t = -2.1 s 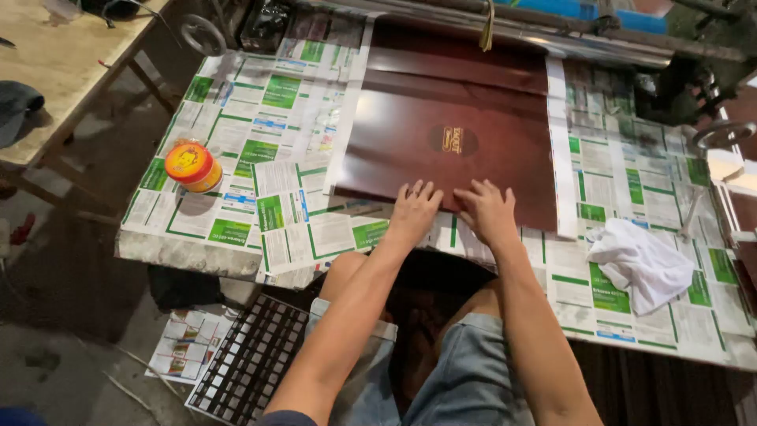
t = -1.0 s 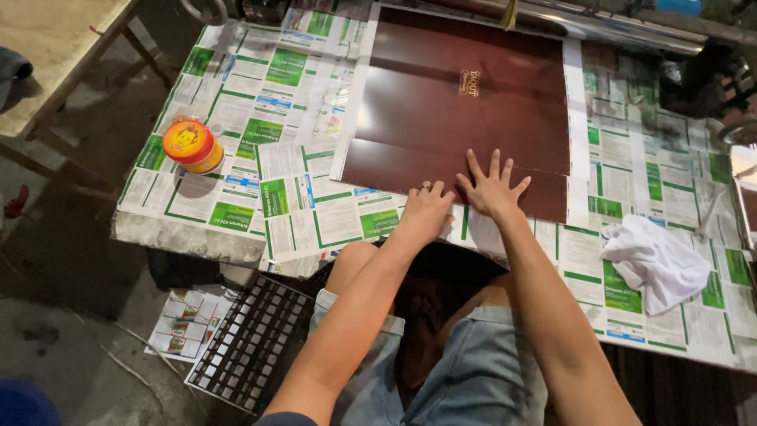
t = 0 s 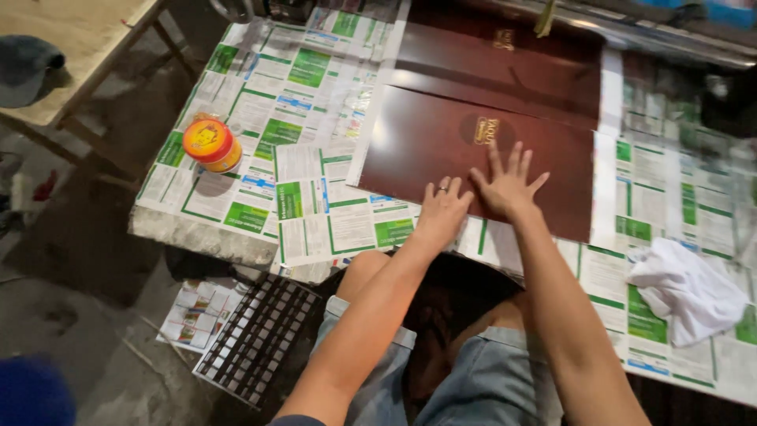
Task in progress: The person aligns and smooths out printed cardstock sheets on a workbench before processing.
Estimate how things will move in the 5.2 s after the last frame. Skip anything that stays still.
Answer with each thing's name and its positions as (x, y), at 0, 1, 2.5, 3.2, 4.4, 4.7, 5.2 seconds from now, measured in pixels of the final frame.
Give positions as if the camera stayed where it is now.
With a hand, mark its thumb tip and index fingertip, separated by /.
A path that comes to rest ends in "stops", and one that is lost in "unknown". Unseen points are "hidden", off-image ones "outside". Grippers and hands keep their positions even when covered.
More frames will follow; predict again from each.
maroon printed sheet: (483, 140) (499, 114) (491, 70) (507, 46) hidden hidden hidden
maroon printed sheet: hidden (484, 179) (484, 179) (484, 179) (494, 142) (490, 117) (487, 85)
left hand: (462, 214)/(466, 195) (466, 220)/(471, 205) (464, 220)/(461, 205) (460, 221)/(463, 204) (460, 236)/(463, 217) (465, 238)/(464, 216) (467, 235)/(464, 216)
right hand: (471, 171)/(495, 141) (506, 180)/(503, 161) (472, 161)/(494, 132) (470, 216)/(489, 179) (476, 222)/(491, 190) (477, 197)/(491, 169) (476, 166)/(496, 140)

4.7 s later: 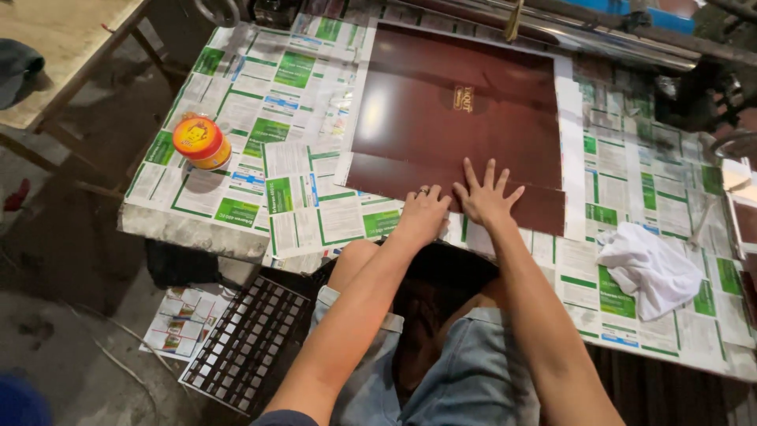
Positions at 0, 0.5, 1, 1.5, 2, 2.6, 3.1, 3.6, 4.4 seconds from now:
maroon printed sheet: (462, 101) (459, 76) (463, 51) (481, 39) (481, 39) hidden hidden hidden hidden
maroon printed sheet: (450, 187) (450, 187) (450, 187) (450, 187) (479, 122) (469, 111) (473, 88) (470, 68) (488, 48)
maroon printed sheet: hidden hidden hidden hidden (448, 170) (448, 170) (448, 170) (448, 170) (475, 159)
left hand: (446, 223)/(445, 203) (448, 220)/(445, 203) (444, 216)/(443, 198) (440, 217)/(441, 185) (467, 192)/(469, 183) (451, 222)/(451, 202) (450, 219)/(446, 175) (449, 216)/(444, 195) (454, 210)/(448, 193)
right hand: (455, 185)/(467, 160) (454, 158)/(471, 134) (452, 149)/(472, 124) (447, 222)/(462, 175) (484, 182)/(481, 164) (454, 213)/(464, 179) (453, 179)/(471, 151) (454, 158)/(473, 129) (470, 229)/(485, 189)

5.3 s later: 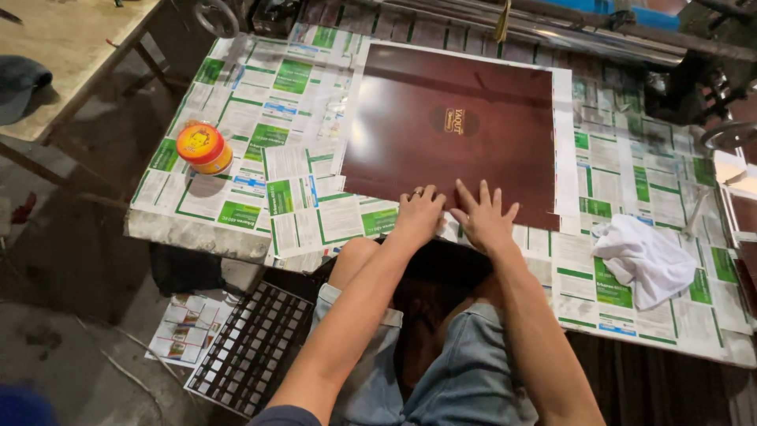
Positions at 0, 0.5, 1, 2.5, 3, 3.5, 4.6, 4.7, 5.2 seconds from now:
maroon printed sheet: (455, 122) (461, 111) (454, 111) (482, 43) (482, 43) hidden hidden hidden hidden
maroon printed sheet: (447, 201) (447, 201) (447, 201) (460, 142) (468, 115) (461, 112) (446, 72) (447, 68) (464, 48)
left hand: (442, 223)/(441, 200) (431, 193)/(411, 157) (431, 198)/(418, 159) (437, 212)/(433, 194) (439, 233)/(437, 193) (434, 226)/(434, 198) (427, 204)/(426, 194) (426, 204)/(427, 189) (434, 212)/(434, 192)
right hand: (450, 212)/(460, 182) (505, 167)/(546, 149) (448, 200)/(458, 176) (448, 238)/(462, 184) (484, 188)/(476, 165) (449, 200)/(460, 175) (436, 159)/(455, 132) (436, 157)/(456, 129) (441, 194)/(456, 160)

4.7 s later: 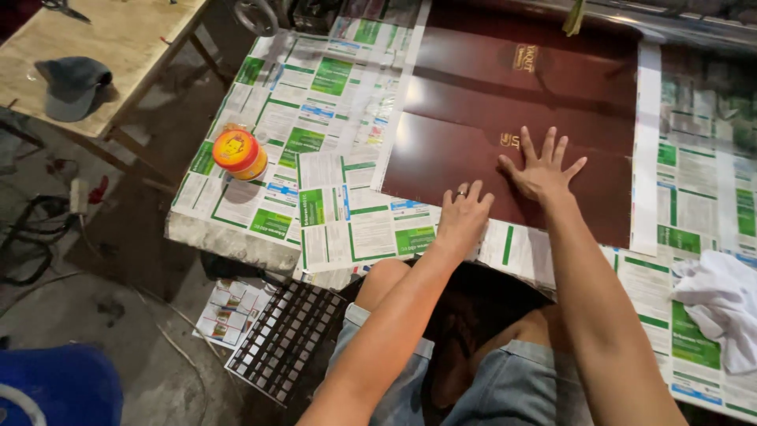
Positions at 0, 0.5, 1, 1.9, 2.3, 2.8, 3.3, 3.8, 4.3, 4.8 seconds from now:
maroon printed sheet: (524, 63) (550, 39) (550, 39) hidden hidden hidden hidden hidden hidden hidden
maroon printed sheet: (499, 168) (499, 168) (535, 175) (531, 113) (527, 84) (520, 63) (550, 44) (550, 44) hidden hidden
maroon printed sheet: hidden hidden hidden (501, 190) (501, 190) (501, 190) (501, 190) (535, 145) (533, 122) (531, 90)
left hand: (481, 217)/(484, 200) (489, 226)/(491, 205) (486, 224)/(492, 212) (493, 244)/(495, 217) (495, 243)/(495, 217) (492, 238)/(491, 214) (489, 234)/(492, 201) (514, 219)/(519, 203) (490, 249)/(493, 216) (490, 247)/(493, 218)
right hand: (498, 162)/(525, 129) (499, 206)/(521, 168) (521, 247)/(524, 211) (504, 205)/(518, 176) (506, 178)/(525, 147) (504, 155)/(525, 125) (507, 205)/(526, 175) (555, 206)/(549, 182) (504, 226)/(520, 195) (504, 189)/(525, 159)

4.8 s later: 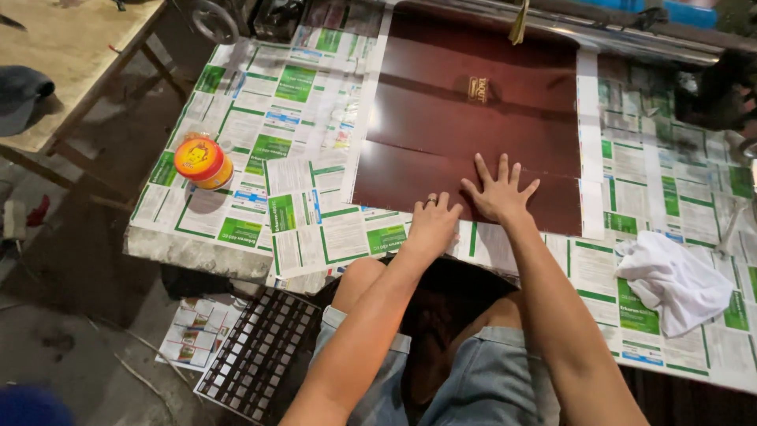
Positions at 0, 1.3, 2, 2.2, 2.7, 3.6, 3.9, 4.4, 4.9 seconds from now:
maroon printed sheet: (478, 91) (495, 53) hidden hidden hidden hidden hidden hidden hidden
maroon printed sheet: (461, 185) (480, 161) (476, 132) (478, 129) (477, 93) (489, 59) (489, 59) hidden hidden
maroon printed sheet: hidden hidden (468, 206) (468, 206) (468, 206) (468, 206) (484, 162) (478, 130) (472, 127)
left hand: (455, 236)/(456, 210) (450, 220)/(452, 214) (456, 242)/(460, 215) (458, 241)/(460, 217) (459, 240)/(460, 218) (454, 225)/(456, 200) (453, 222)/(454, 212) (464, 227)/(468, 218) (459, 245)/(458, 224)
right hand: (463, 183)/(479, 155) (471, 251)/(483, 201) (480, 212)/(485, 177) (470, 220)/(480, 192) (465, 181)/(482, 152) (463, 201)/(479, 171) (463, 250)/(480, 198) (495, 203)/(491, 175) (462, 211)/(472, 184)

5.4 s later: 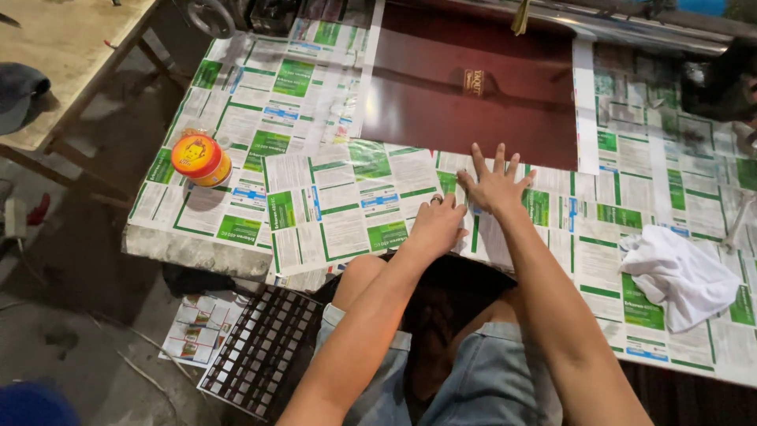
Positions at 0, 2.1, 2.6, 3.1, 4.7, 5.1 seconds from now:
white cloth: (677, 276) (406, 152) (387, 130) (367, 108) (682, 244) (694, 249)
left hand: (463, 234)/(458, 217) (475, 287)/(476, 271) (483, 299)/(477, 274) (481, 303)/(480, 282) (464, 280)/(468, 258) (468, 283)/(467, 261)
right hand: (457, 174)/(475, 145) (411, 154)/(408, 144) unknown

